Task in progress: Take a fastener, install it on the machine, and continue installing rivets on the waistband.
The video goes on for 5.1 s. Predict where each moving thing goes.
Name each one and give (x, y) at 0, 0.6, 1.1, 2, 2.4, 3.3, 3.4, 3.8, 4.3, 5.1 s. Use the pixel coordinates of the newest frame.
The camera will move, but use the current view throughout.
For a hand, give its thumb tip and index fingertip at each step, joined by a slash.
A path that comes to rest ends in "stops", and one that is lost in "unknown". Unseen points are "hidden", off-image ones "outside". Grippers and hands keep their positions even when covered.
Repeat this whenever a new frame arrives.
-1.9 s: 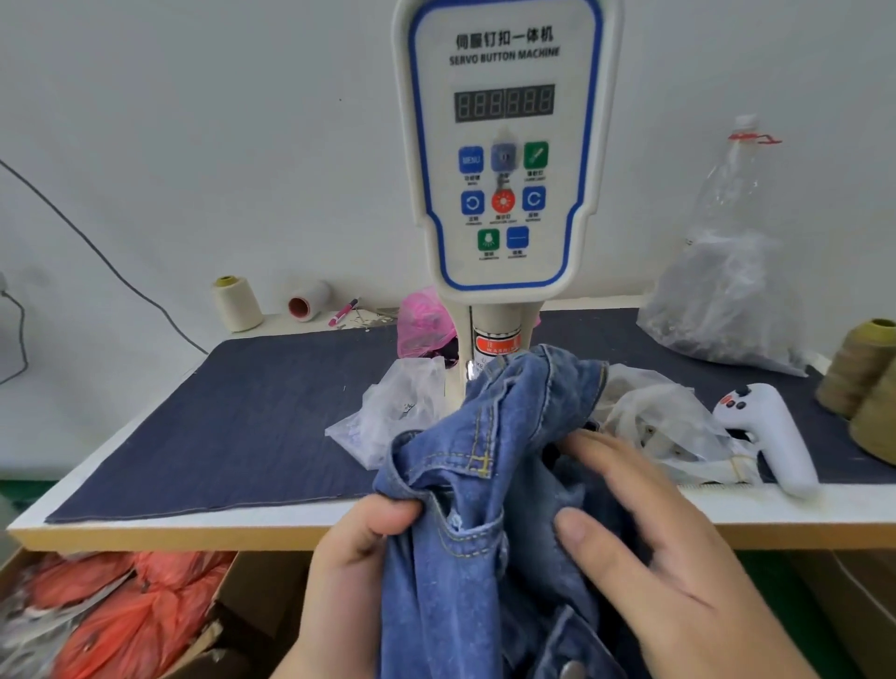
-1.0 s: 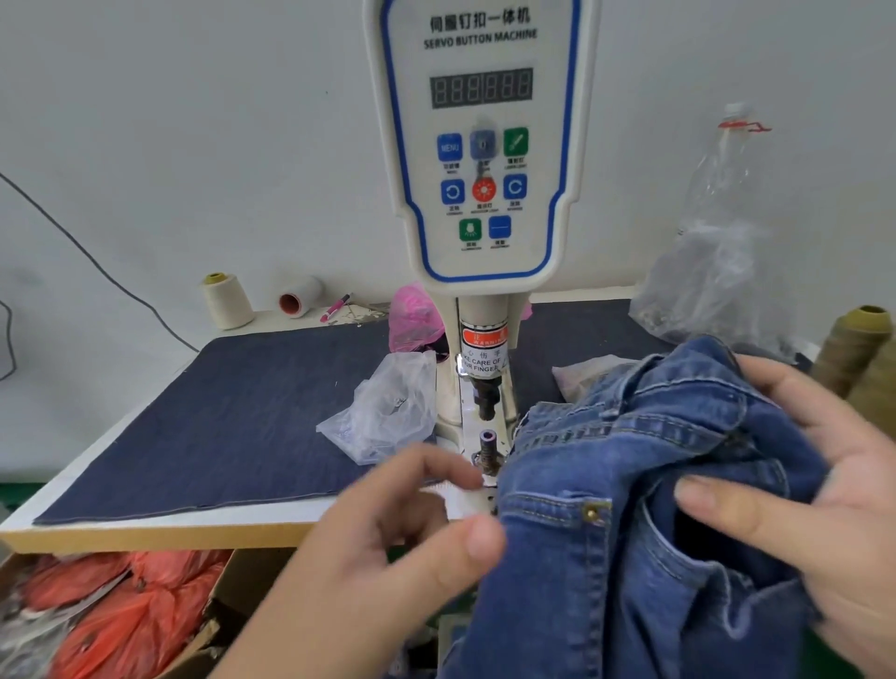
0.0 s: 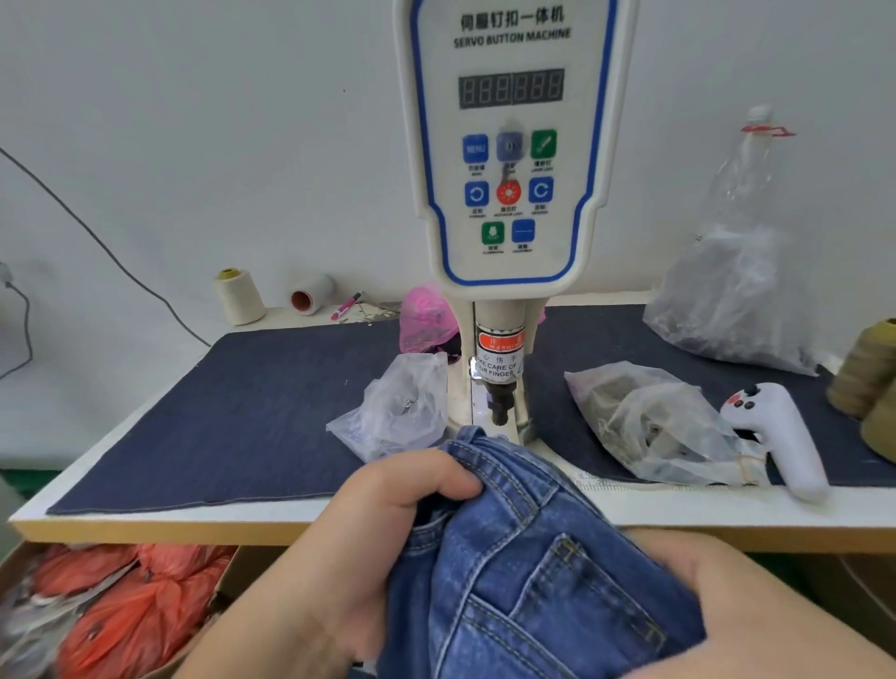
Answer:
blue denim jeans: (532, 574) (524, 572) (483, 554) (498, 537) (507, 521) (511, 533) stops
left hand: (477, 488)/(447, 494) (478, 530)/(517, 500) (432, 557)/(495, 525) (447, 474)/(462, 457) (459, 450)/(459, 448) (462, 461)/(473, 445) stops
right hand: (533, 601)/(568, 613) (641, 578)/(546, 502) (543, 541)/(539, 487) (543, 475)/(531, 469) (541, 451)/(530, 447) (544, 456)/(532, 444) stops

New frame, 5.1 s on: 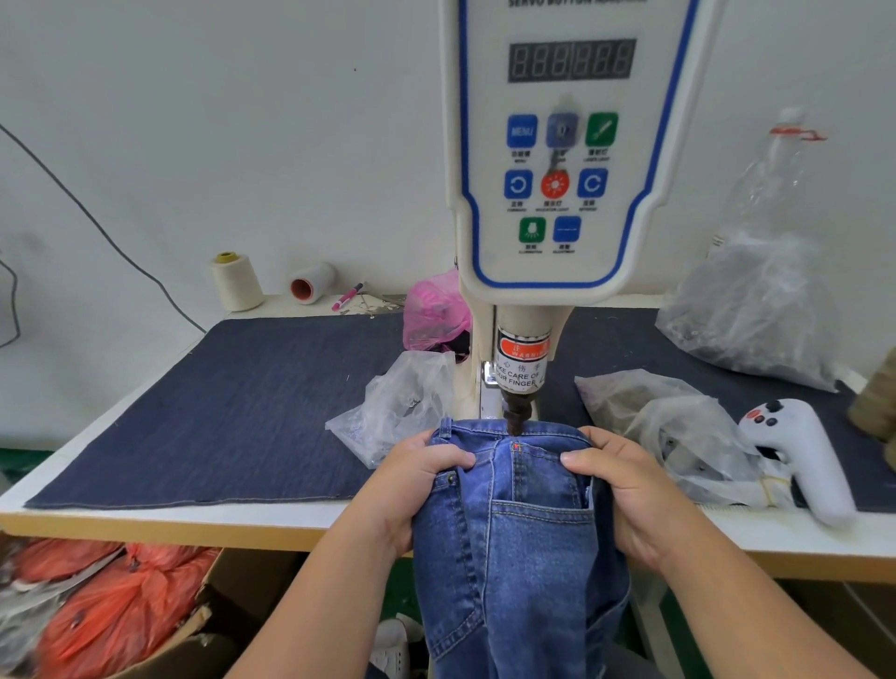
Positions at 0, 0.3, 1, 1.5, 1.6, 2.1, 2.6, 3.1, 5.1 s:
blue denim jeans: (518, 552) (518, 552) (519, 550) (519, 550) (519, 551) (518, 555) (518, 551) (519, 547) (270, 362)
left hand: (476, 470)/(481, 452) (475, 469)/(482, 450) (472, 468)/(479, 451) (472, 465)/(481, 451) (472, 466)/(480, 452) (473, 466)/(480, 455) (472, 468)/(480, 455) (469, 468)/(479, 456) (220, 142)/(180, 118)
right hand: (558, 467)/(542, 447) (559, 468)/(540, 446) (560, 467)/(541, 444) (559, 467)/(538, 445) (559, 467)/(539, 448) (559, 465)/(540, 447) (558, 466)/(537, 445) (556, 467)/(539, 448) (511, 596)/(517, 558)

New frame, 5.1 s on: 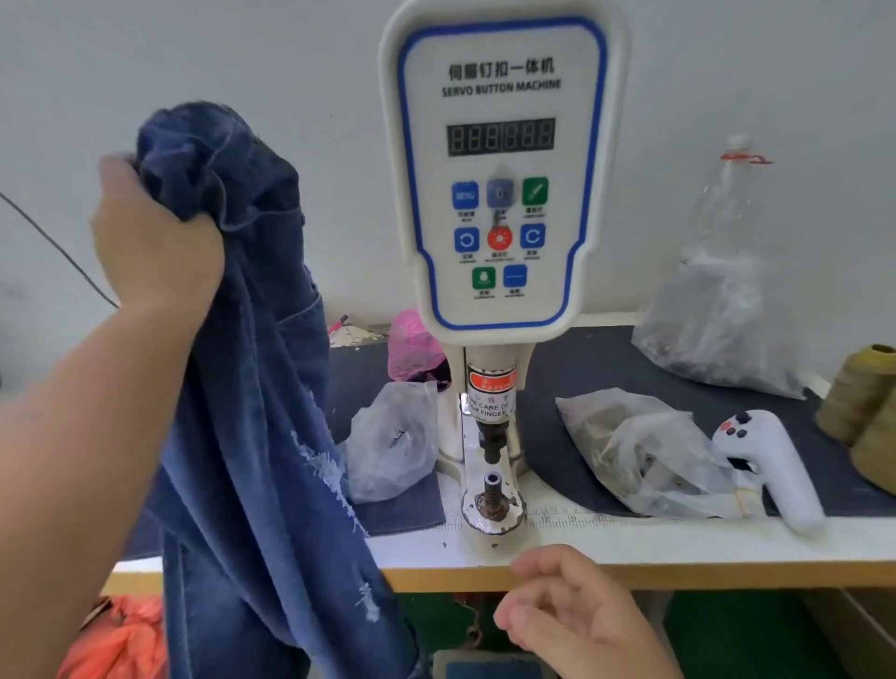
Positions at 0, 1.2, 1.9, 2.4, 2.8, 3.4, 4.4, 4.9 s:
blue denim jeans: (252, 406) (279, 473) stops
small brass rivet cap: hidden hidden hidden hidden hidden hidden (514, 525) (514, 505)
left hand: (199, 198)/(161, 178) (385, 433)/(391, 433) (383, 435)/(390, 435) (393, 412)/(391, 416) (483, 463)/(485, 470) (490, 472)/(495, 467) (529, 542)/(535, 526) (519, 515)/(524, 497)
right hand: (496, 626)/(500, 587) (648, 465)/(642, 467) (656, 468)/(651, 472) (663, 457)/(662, 468) (665, 465)/(659, 467) (666, 462)/(660, 464) (520, 531)/(526, 499) (511, 511)/(523, 487)

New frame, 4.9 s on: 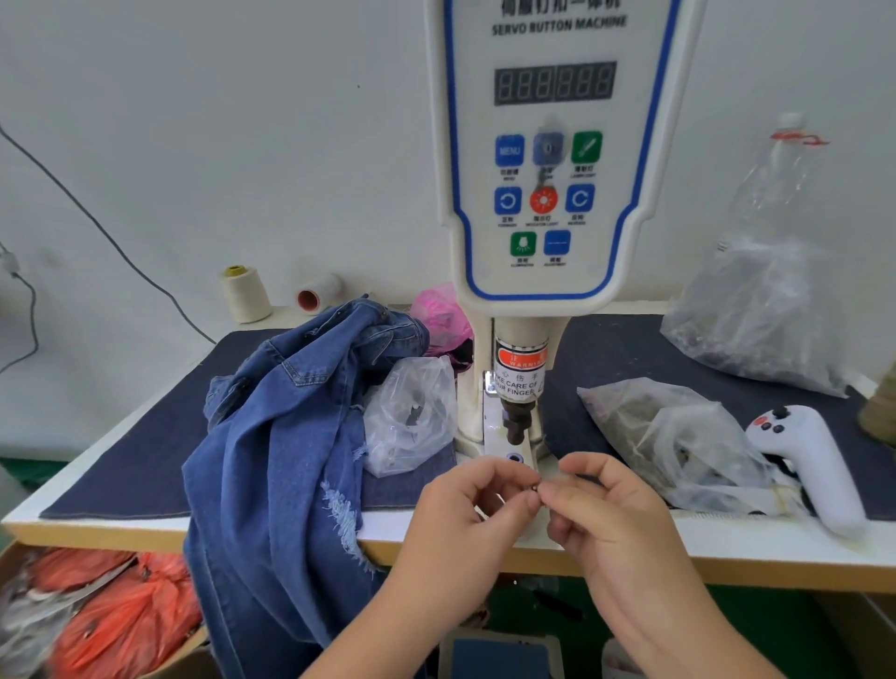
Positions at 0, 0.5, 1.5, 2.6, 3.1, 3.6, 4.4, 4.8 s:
blue denim jeans: (283, 462) (283, 462) (308, 463) hidden hidden (459, 580) (500, 657) (511, 638)
small brass rivet cap: (536, 487) (518, 444) hidden hidden hidden hidden hidden hidden
left hand: (542, 497)/(547, 480) (507, 476)/(512, 478) (336, 304)/(347, 297) unknown
right hand: (532, 493)/(546, 470) (518, 443)/(536, 424) (538, 470)/(536, 457) (587, 556)/(584, 542) unknown

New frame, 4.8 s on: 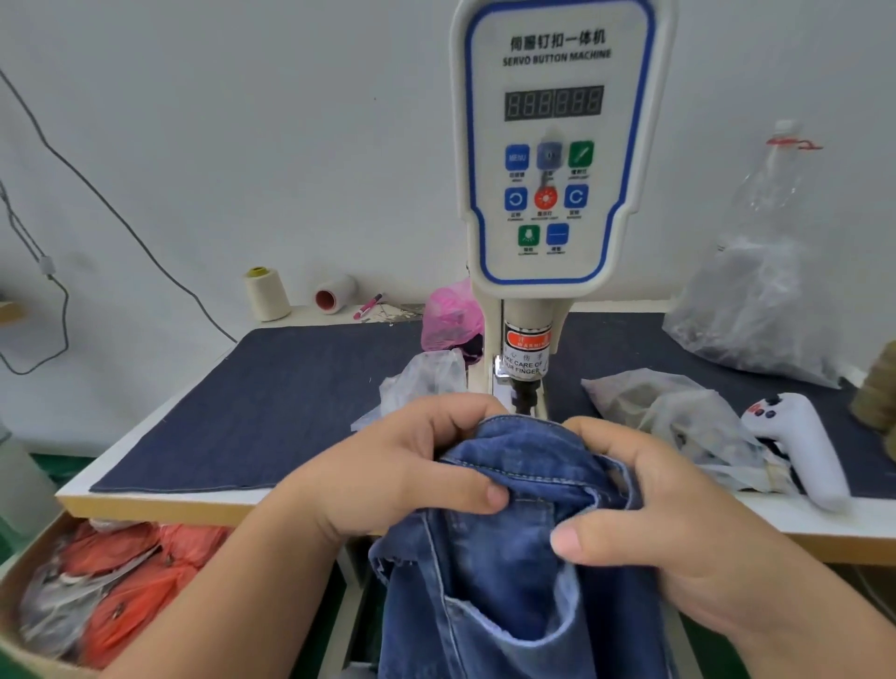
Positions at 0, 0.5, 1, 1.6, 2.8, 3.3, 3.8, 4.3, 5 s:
blue denim jeans: (518, 553) (518, 559) (511, 537) (514, 515) (520, 536) stops
left hand: (505, 494)/(515, 463) (501, 490)/(529, 477) (526, 483)/(519, 469) (508, 430)/(516, 422) (513, 430)/(504, 433) (507, 431)/(498, 427) (512, 434)/(504, 423) (506, 438)/(503, 425) (505, 438)/(503, 426)
right hand: (562, 561)/(510, 466) (545, 486)/(560, 459) (531, 475)/(554, 446) (528, 435)/(555, 426) (546, 441)/(555, 433) stops

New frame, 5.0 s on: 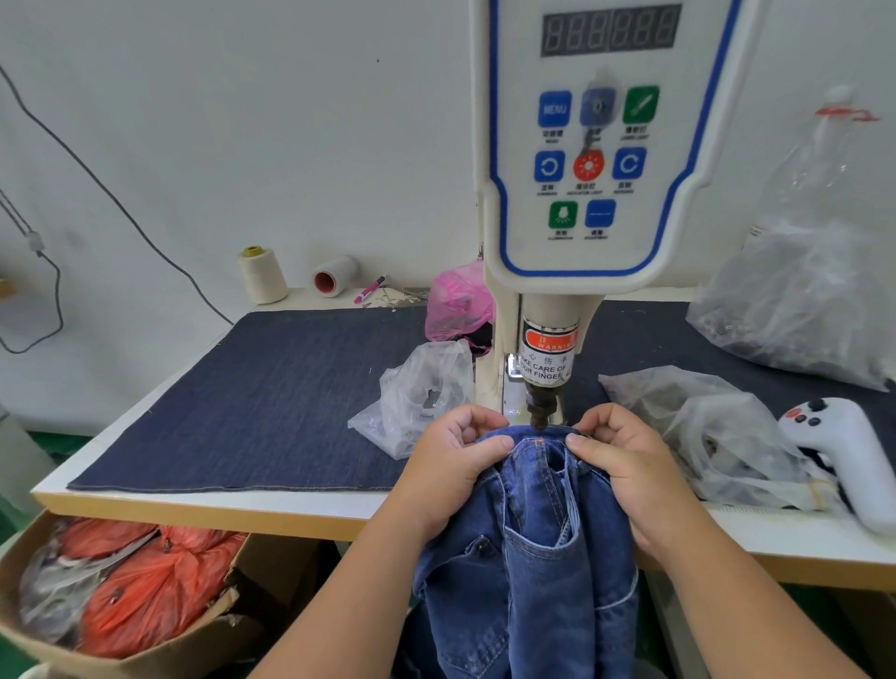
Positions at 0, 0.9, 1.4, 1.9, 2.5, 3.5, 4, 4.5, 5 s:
blue denim jeans: (529, 557) (529, 559) (528, 554) (531, 556) (539, 568) hidden hidden hidden (296, 462)
small brass rivet cap: hidden (539, 442) (537, 443) (537, 444) (556, 468) hidden hidden hidden hidden
right hand: (564, 441)/(578, 438) (563, 441)/(575, 436) (560, 442)/(578, 439) (560, 446)/(575, 442) (565, 454)/(587, 454) unknown

